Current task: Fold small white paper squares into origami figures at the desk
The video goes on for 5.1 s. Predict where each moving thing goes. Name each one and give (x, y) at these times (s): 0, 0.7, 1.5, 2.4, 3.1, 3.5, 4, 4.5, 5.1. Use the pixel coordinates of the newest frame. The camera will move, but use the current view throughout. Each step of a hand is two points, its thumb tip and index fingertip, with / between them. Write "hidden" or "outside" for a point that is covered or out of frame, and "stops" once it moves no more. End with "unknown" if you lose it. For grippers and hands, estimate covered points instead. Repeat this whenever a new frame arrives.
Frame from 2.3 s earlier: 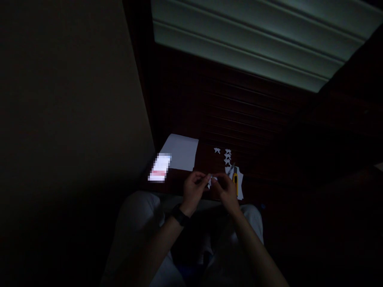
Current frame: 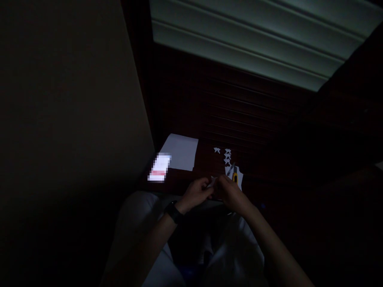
left hand: (215, 189)/(214, 189) (212, 182)/(214, 184) (212, 180)/(212, 180) (213, 185)/(214, 179) (216, 188)/(213, 180) (214, 189)/(212, 181) (214, 191)/(213, 180) (212, 189)/(215, 186) (213, 189)/(215, 187)
right hand: (221, 191)/(216, 188) (220, 184)/(218, 179) (218, 185)/(213, 180) (220, 187)/(227, 174) (220, 190)/(223, 184) (228, 186)/(229, 179) (222, 193)/(215, 180) (225, 197)/(215, 182) (225, 197)/(219, 187)

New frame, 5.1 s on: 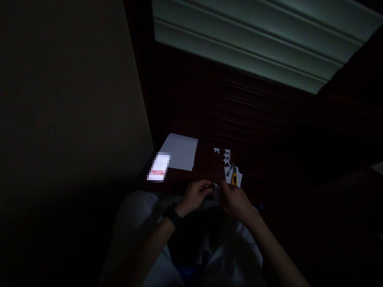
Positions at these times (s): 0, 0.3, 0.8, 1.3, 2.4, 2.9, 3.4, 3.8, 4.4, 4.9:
partly folded white origami paper: (215, 187) (217, 196) (218, 210) (219, 210) (215, 192) (215, 192) (213, 192) (215, 191) (215, 195) (217, 196)
left hand: (212, 189)/(215, 187) (213, 191)/(215, 188) (216, 202)/(218, 198) (217, 201)/(219, 199) (216, 192)/(217, 183) (217, 193)/(219, 184) (213, 182)/(216, 182) (213, 183)/(216, 183) (215, 186)/(216, 186) (216, 187)/(219, 186)
right hand: (224, 197)/(219, 187) (223, 192)/(220, 189) (224, 204)/(224, 204) (223, 201)/(224, 201) (220, 190)/(220, 189) (222, 189)/(221, 190) (224, 190)/(222, 189) (225, 186)/(223, 187) (224, 188)/(222, 192) (225, 187)/(225, 193)

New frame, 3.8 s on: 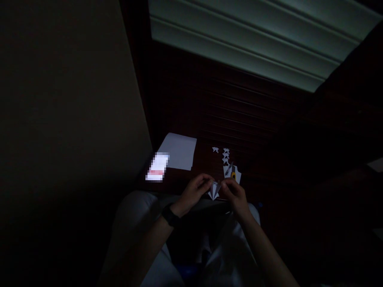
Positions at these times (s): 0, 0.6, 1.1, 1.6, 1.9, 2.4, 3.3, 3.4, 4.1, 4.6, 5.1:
left hand: (212, 182)/(214, 182) (214, 185)/(215, 185) (215, 186)/(218, 185) (216, 186)/(215, 184) stops

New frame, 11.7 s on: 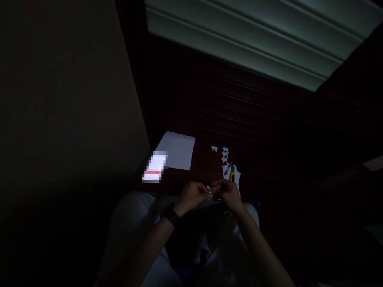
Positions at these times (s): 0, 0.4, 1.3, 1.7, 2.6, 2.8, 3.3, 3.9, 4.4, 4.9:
partly folded white origami paper: (210, 192) (210, 194) (212, 195) (213, 199) (209, 170) (204, 160) (199, 156) stops
left hand: (212, 195)/(209, 195) (212, 192)/(210, 195) (210, 193)/(210, 194) (213, 196)/(211, 197) (207, 166)/(208, 166) (202, 157)/(204, 159) (198, 152)/(199, 155) stops
right hand: (213, 190)/(213, 185) (214, 189)/(211, 188) (215, 192)/(211, 190) (216, 193)/(216, 190) (211, 168)/(211, 169) (207, 158)/(206, 159) (202, 155)/(201, 159) (204, 155)/(203, 156) stops

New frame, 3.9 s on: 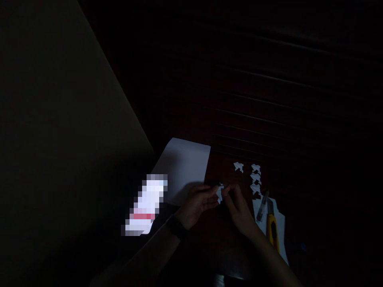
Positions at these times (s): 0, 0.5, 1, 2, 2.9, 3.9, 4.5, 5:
left hand: (216, 189)/(217, 189) (214, 186)/(215, 187) (215, 187)/(216, 189) (218, 192)/(218, 192) (220, 197)/(217, 191) (222, 201)/(218, 195) (221, 203)/(218, 203) (222, 204)/(218, 204)
right hand: (227, 194)/(225, 194) (224, 193)/(222, 193) (223, 191)/(222, 188) (228, 187)/(225, 187) (224, 190)/(226, 182) (223, 192)/(221, 190) (219, 198)/(218, 196) (221, 196)/(220, 199)

